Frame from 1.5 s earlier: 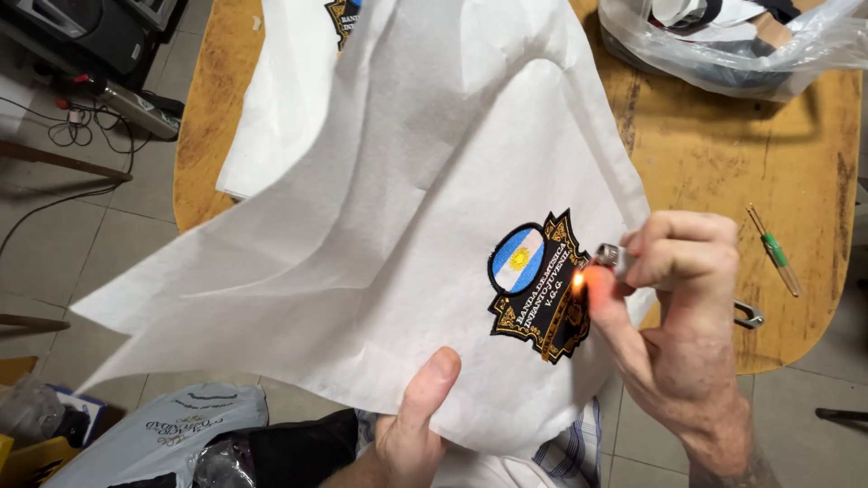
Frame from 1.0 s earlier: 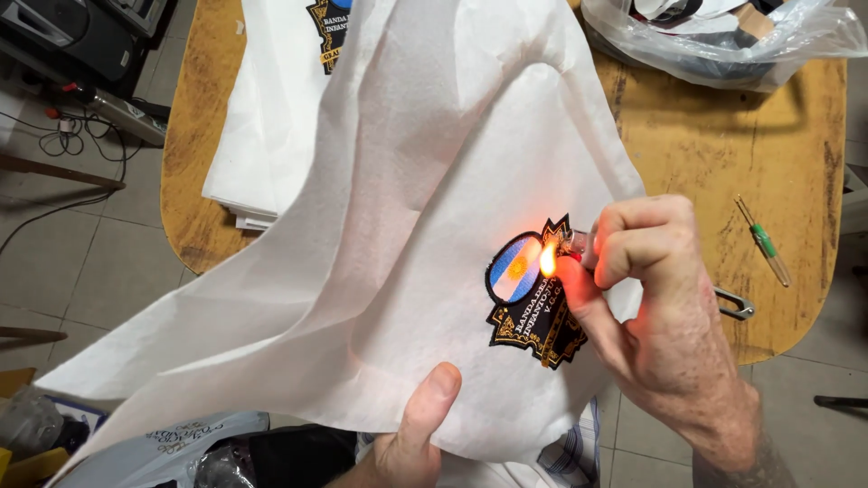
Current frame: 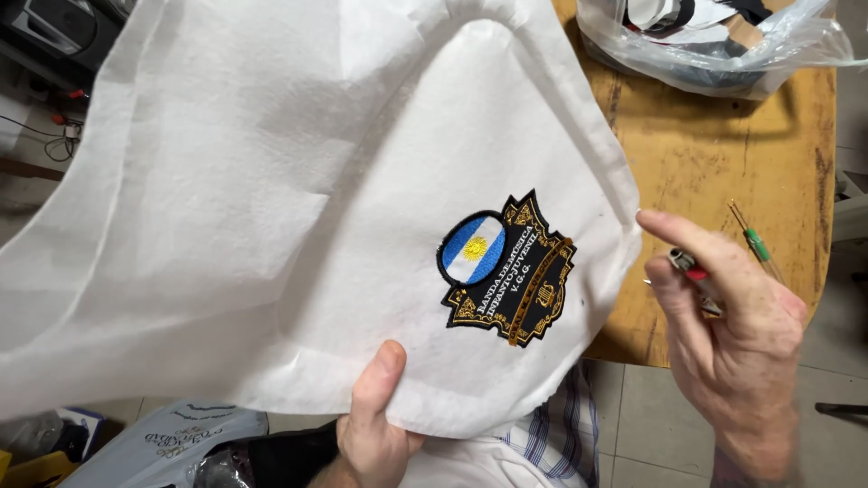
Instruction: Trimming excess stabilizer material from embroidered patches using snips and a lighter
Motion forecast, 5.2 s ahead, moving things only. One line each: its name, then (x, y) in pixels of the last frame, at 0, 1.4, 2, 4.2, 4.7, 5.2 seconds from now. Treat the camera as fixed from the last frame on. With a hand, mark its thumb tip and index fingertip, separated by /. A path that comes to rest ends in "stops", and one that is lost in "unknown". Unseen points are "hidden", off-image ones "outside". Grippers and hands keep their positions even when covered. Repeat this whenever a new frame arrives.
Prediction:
white stabilizer sheet with embroidered patch: (380, 210) (386, 221) (366, 216) hidden hidden (372, 232)
white lighter: (700, 277) (597, 280) (635, 319) (617, 301) (590, 291) (612, 366)
left hand: (389, 347)/(422, 324) (413, 361)/(418, 313) (390, 343)/(454, 313) unknown
right hand: (652, 261)/(641, 224) (569, 321)/(592, 316) (579, 324)/(618, 336) (579, 301)/(614, 332) (571, 308)/(603, 311) (564, 340)/(564, 301)

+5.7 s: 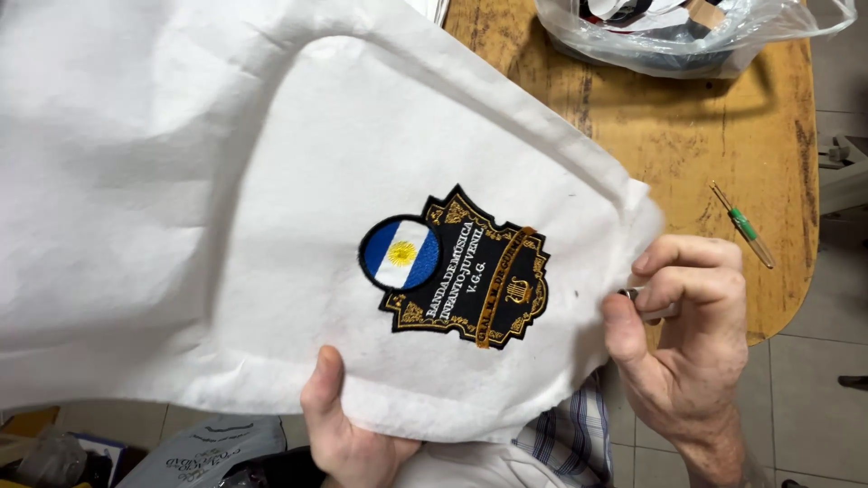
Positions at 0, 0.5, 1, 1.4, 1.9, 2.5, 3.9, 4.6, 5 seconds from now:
white stabilizer sheet with embroidered patch: (325, 224) (370, 215) (388, 221) (394, 222) (399, 216) (479, 206) (466, 167) (579, 238) (382, 218)
white lighter: (648, 300) (655, 287) (598, 268) (579, 263) (602, 339) (729, 312) (736, 319) (618, 311) (553, 306)
left hand: (316, 351)/(381, 280) (347, 318)/(397, 264) (383, 340)/(441, 305) (388, 347)/(456, 325) (380, 323)/(448, 284) (381, 287)/(436, 253) (502, 320)/(449, 279) (528, 346)/(493, 317) (504, 316)/(489, 300)
right hand: (614, 296)/(653, 296) (617, 282)/(670, 274) (569, 271)/(594, 277) (556, 280)/(586, 280) (560, 315)/(555, 273) (642, 279)/(655, 266) (699, 300)/(741, 290) (552, 315)/(586, 300) (538, 328)/(568, 297)

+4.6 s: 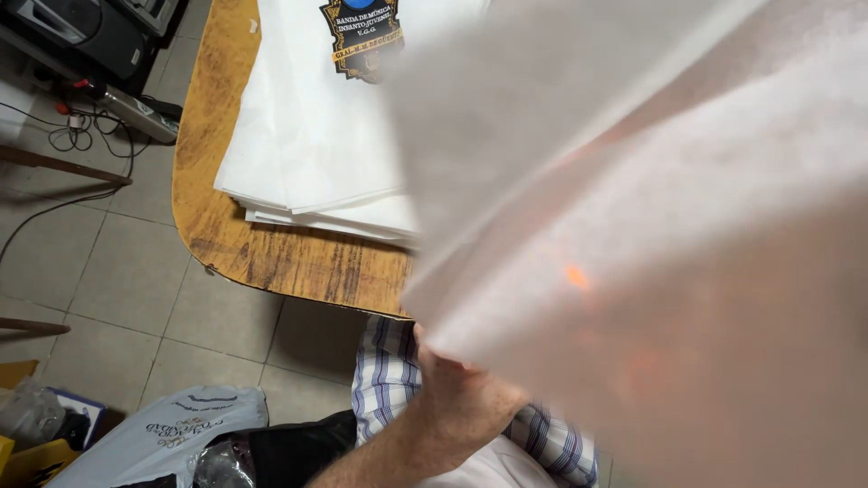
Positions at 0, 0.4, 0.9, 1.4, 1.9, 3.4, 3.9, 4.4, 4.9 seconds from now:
white stabilizer sheet with embroidered patch: (624, 230) (427, 190) (490, 136) (515, 143) (501, 138) (497, 163) (593, 218) (597, 212) (564, 211)
white lighter: (653, 307) (589, 296) (656, 310) (730, 325) (797, 290) (704, 224) stops
metal thread snips: (729, 294) (729, 294) (729, 294) (729, 294) (729, 294) (706, 286) (770, 293) (785, 297) (841, 263)
left hand: (557, 334)/(527, 302) (541, 301)/(529, 284) (520, 293)/(511, 266) (517, 296)/(501, 255) (493, 285)/(480, 248) (455, 271)/(449, 249) (527, 288)/(522, 261) (536, 283)/(531, 262) (573, 346)/(566, 311)
right hand: (585, 306)/(626, 293) (570, 317)/(609, 288) (566, 341)/(587, 304) (689, 308)/(726, 295) (755, 277)/(788, 257) (692, 294)/(701, 265) (765, 298)/(760, 279) (706, 276)/(715, 285) (765, 243)/(780, 215)

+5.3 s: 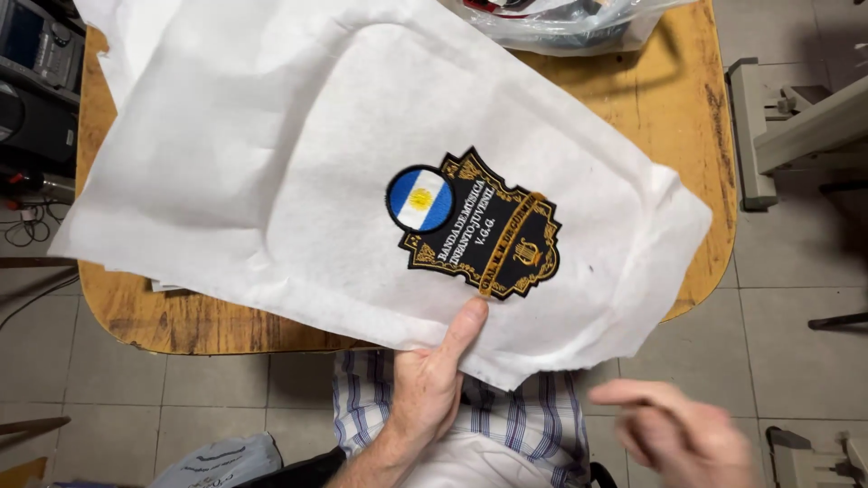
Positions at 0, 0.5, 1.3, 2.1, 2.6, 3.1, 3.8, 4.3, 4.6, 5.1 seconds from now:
white stabilizer sheet with embroidered patch: (387, 190) (382, 202) (473, 231) (480, 250) (491, 264) (498, 311) (494, 318) (499, 318) (495, 315) (504, 351)
metal thread snips: (667, 283) (644, 354) (667, 218) (552, 304) (536, 307) (556, 319) (580, 332) (594, 326) (580, 315) (670, 274)
left hand: (478, 312)/(468, 278) (473, 324)/(458, 354) (405, 348)/(418, 263) (448, 297)/(441, 217) (451, 285)/(461, 246) (479, 334)/(481, 260) (485, 337)/(494, 262) (491, 327)/(496, 278) (487, 329)/(495, 279) (486, 366)/(499, 293)
right hand: (626, 400)/(587, 380) (610, 350)/(606, 380) (551, 251)/(579, 182) (515, 305)/(507, 286) (506, 320)/(499, 294) (549, 339)/(569, 338) (540, 347)/(537, 319) (549, 326)/(540, 316) (586, 311)/(560, 303) (564, 304)/(651, 169)

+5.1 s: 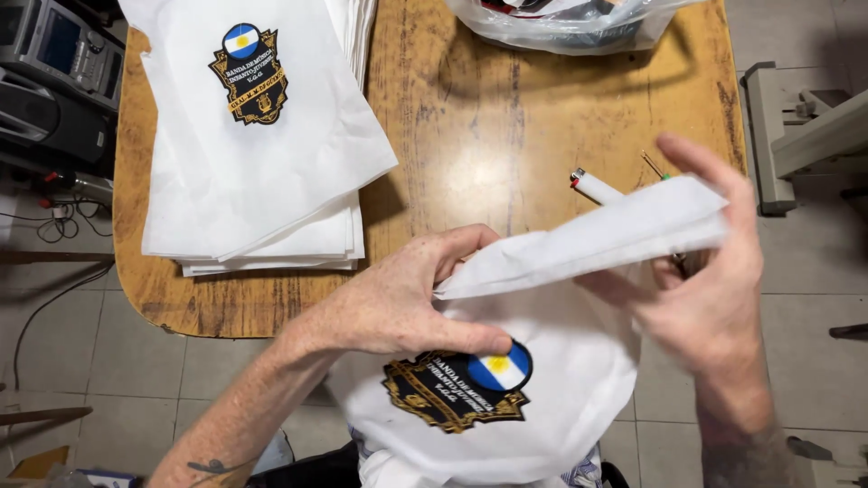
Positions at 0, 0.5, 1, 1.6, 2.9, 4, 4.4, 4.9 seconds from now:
white stabilizer sheet with embroidered patch: (522, 332) (526, 259) (558, 225) (503, 212) (412, 206) (386, 215) (403, 211) (413, 208)
metal thread snips: (682, 262) (741, 296) (763, 331) hidden (710, 249) (544, 315) (544, 316) hidden
left hand: (506, 342)/(518, 279) (502, 401)/(498, 410) (531, 301)/(501, 256) (520, 305)/(503, 262) (502, 279)/(485, 256) (506, 278)/(505, 268) (509, 287)/(501, 272) (497, 292)/(491, 281)
right hand: (580, 290)/(664, 162) (683, 292)/(697, 236) (706, 318)/(741, 279) (587, 285)/(605, 200) (663, 265)/(682, 226) (554, 294)/(506, 318) (549, 294)/(519, 327) (597, 324)/(570, 320)

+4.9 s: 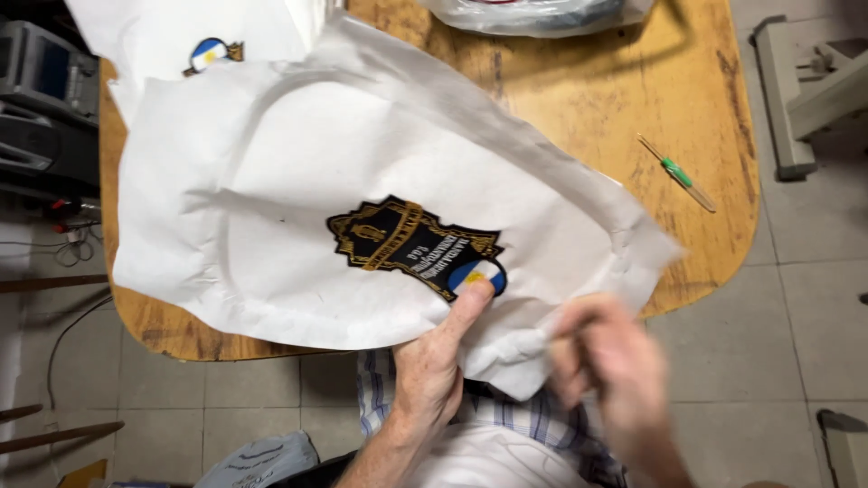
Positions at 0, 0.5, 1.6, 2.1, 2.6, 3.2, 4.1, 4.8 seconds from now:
white stabilizer sheet with embroidered patch: (393, 217) (422, 208) (431, 208) (429, 209) (444, 226) (425, 202) (460, 219) (465, 232)
left hand: (488, 299)/(482, 286) (508, 303)/(493, 259) (509, 331)/(508, 290) (499, 319)/(493, 265) (497, 339)/(502, 292) (488, 334)/(505, 308) (495, 326)/(487, 268) (495, 339)/(499, 280)
right hand: (592, 330)/(565, 326) (538, 296)/(575, 202) (546, 328)/(565, 266) (532, 318)/(524, 249) (532, 352)/(513, 262) (523, 315)/(551, 277) (525, 314)/(541, 264) (535, 345)/(510, 307)

